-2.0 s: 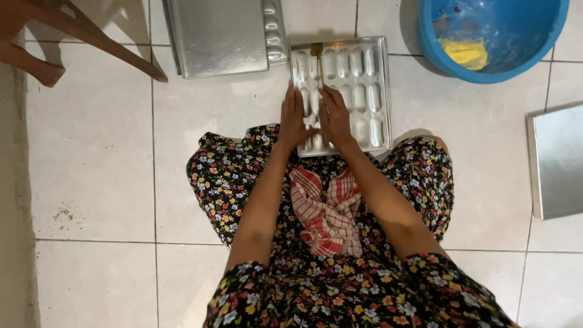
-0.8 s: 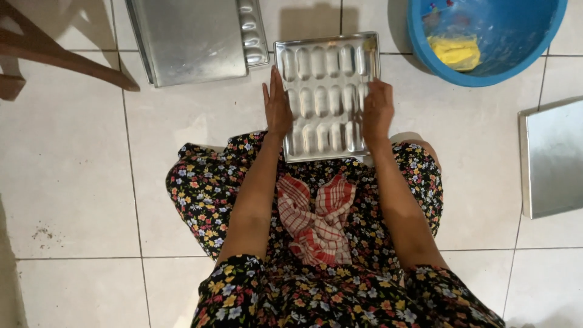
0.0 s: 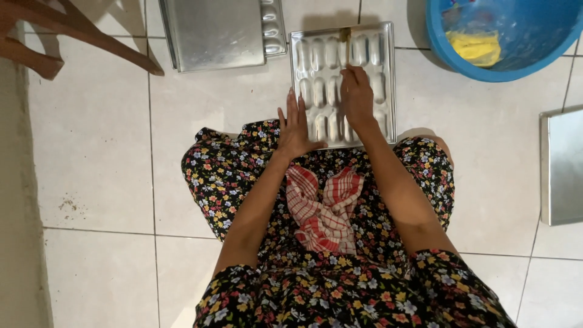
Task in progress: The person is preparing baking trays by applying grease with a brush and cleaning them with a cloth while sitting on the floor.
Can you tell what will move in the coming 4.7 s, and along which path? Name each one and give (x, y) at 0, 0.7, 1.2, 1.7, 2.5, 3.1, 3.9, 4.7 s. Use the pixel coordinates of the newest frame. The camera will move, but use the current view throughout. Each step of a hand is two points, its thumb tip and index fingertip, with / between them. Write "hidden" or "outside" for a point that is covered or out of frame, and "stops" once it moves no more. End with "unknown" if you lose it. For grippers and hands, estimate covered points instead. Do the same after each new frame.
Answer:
small grease brush: (347, 56) (381, 57) (385, 62) (381, 62) (324, 75) (369, 73) (301, 96) (361, 86)
left hand: (328, 145)/(302, 95) (323, 149)/(297, 94) (322, 151)/(298, 95) (325, 148)/(301, 93) (322, 146)/(298, 92) stops
right hand: (345, 66)/(343, 62) (367, 73)/(369, 65) (378, 75)/(370, 70) (381, 74)/(370, 70) (324, 98)/(325, 83) (362, 82)/(358, 81) (311, 108)/(307, 104) (363, 95)/(359, 94)

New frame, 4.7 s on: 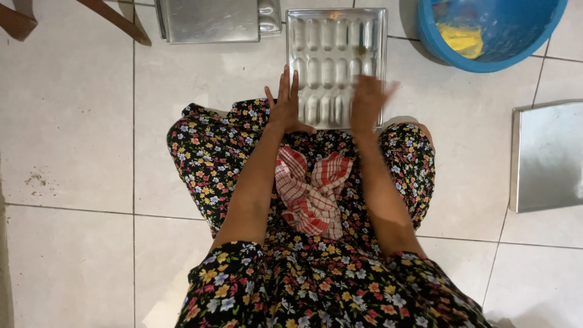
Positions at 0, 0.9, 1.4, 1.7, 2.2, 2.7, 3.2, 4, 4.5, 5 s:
small grease brush: (363, 71) (380, 73) (379, 75) (311, 84) (309, 76) (306, 91) (309, 91) (381, 89) (376, 92) (349, 95)
left hand: (314, 128)/(295, 70) (315, 129)/(297, 70) (316, 127)/(292, 68) (313, 122)/(291, 70) (314, 124)/(290, 71) (315, 124)/(292, 72) (315, 126)/(292, 74) (311, 125)/(288, 83) stops
right hand: (365, 81)/(362, 78) (381, 86)/(383, 81) (378, 90)/(372, 81) (321, 99)/(315, 92) (306, 93)/(304, 89) (308, 113)/(307, 105) (315, 112)/(318, 96) (376, 96)/(371, 90) (366, 100)/(368, 97) (347, 104)/(348, 105)

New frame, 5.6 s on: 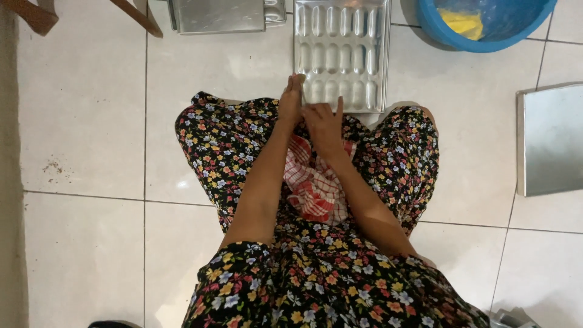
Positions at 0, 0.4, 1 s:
small grease brush: (305, 99) (332, 96) (315, 103)
right hand: (313, 105)/(310, 108) (336, 101)/(335, 105) (323, 111)/(325, 111)

